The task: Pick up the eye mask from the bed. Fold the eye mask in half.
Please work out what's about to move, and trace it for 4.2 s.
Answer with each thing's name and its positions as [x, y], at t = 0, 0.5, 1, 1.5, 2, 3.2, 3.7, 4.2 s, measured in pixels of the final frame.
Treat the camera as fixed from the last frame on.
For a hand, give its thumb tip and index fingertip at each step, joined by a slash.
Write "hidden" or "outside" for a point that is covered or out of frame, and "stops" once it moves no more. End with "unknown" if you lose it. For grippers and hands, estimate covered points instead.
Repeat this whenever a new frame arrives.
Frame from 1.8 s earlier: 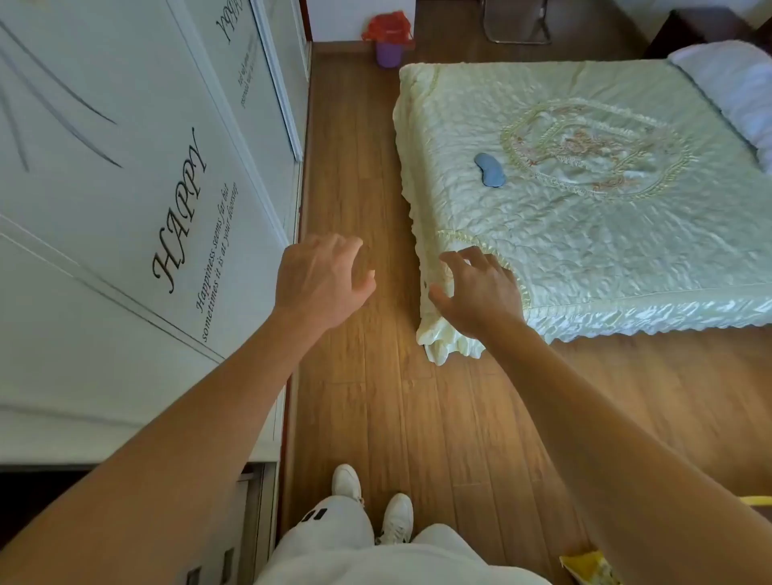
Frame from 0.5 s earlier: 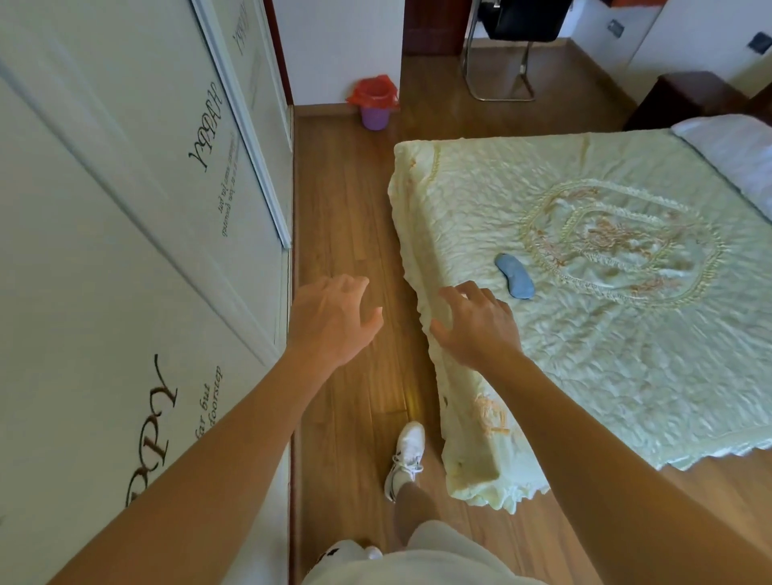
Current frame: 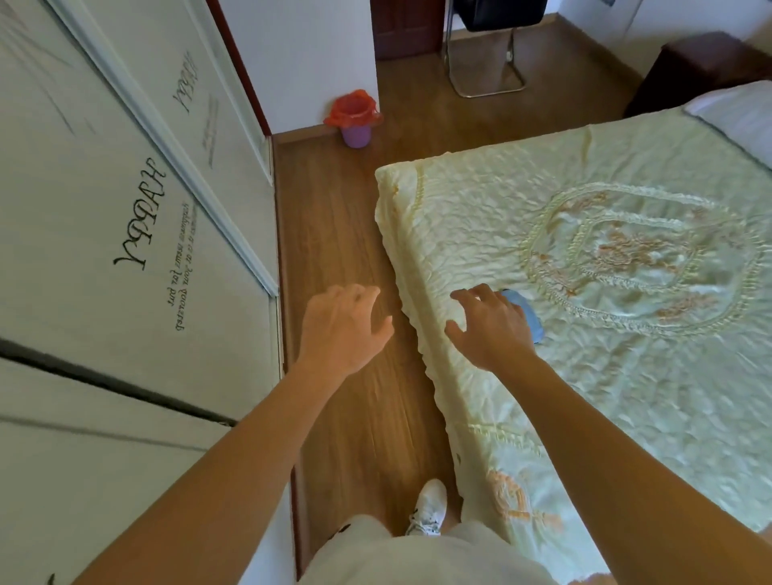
blue eye mask: [526, 315] [526, 315] [526, 315] [526, 315] [526, 315] [544, 307] [606, 215] [630, 190]
left hand: [390, 316]/[373, 292] [451, 233]/[437, 221] [501, 172]/[500, 164] [543, 216]/[549, 212] [523, 273]/[530, 268] [531, 299]/[533, 300] [602, 216]/[610, 217] [636, 185]/[630, 196]
right hand: [450, 321]/[456, 299] [498, 251]/[506, 234] [534, 219]/[550, 209] [565, 258]/[584, 254] [541, 296]/[560, 296] [553, 313]/[564, 311] [615, 211]/[628, 210] [643, 184]/[646, 182]

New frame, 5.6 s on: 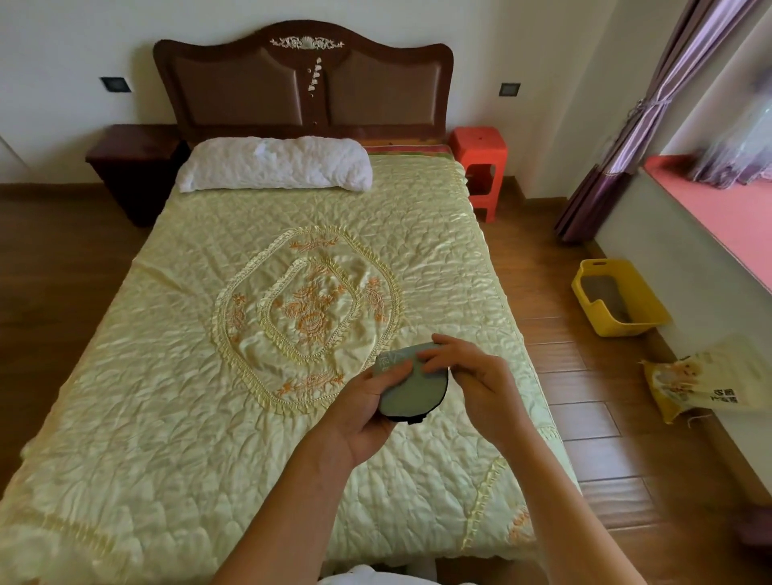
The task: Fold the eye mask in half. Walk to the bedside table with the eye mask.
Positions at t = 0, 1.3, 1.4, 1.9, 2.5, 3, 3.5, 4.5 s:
blue eye mask: [411, 384] [214, 528] [190, 578] outside outside outside outside outside
left hand: [412, 366]/[419, 363] [206, 519]/[196, 510] [178, 574]/[165, 565] outside outside outside outside outside
right hand: [455, 374]/[424, 371] [233, 499]/[233, 504] [206, 548]/[208, 550] outside outside outside outside outside

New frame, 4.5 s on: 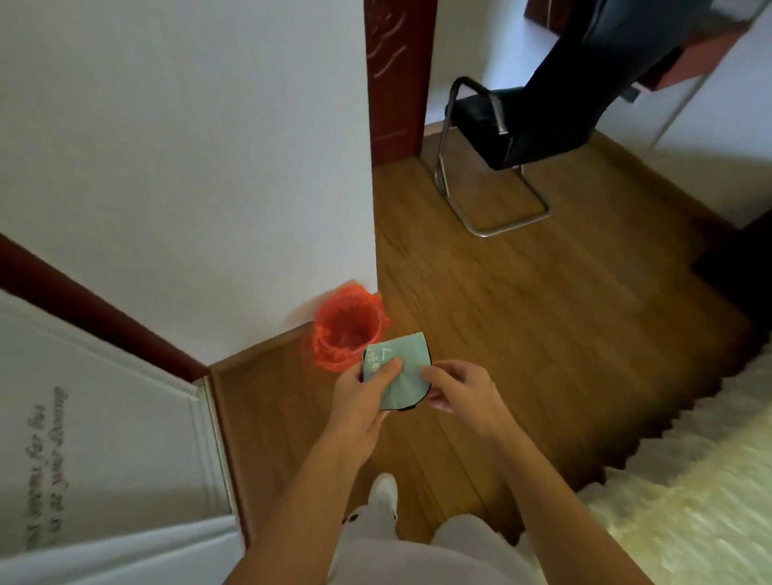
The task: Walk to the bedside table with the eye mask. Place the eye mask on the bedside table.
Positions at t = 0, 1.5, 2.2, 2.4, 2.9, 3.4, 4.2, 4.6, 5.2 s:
blue eye mask: [397, 372] outside outside outside outside outside outside outside outside
left hand: [401, 363]/[391, 355] outside outside outside outside outside outside outside outside
right hand: [422, 366]/[420, 369] outside outside outside outside outside outside outside outside

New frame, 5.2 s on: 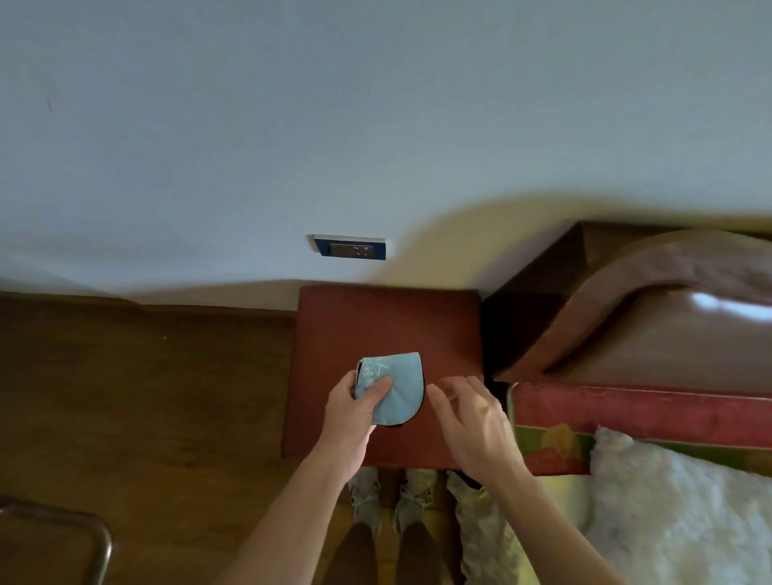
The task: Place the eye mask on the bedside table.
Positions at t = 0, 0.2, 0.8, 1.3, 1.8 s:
left hand: [392, 383]/[385, 372] [383, 386]/[379, 379] [394, 380]/[386, 380] [391, 443]/[393, 407] [390, 426]/[398, 390]
right hand: [433, 388]/[437, 386] [424, 416]/[431, 401] [420, 446]/[431, 416] stops

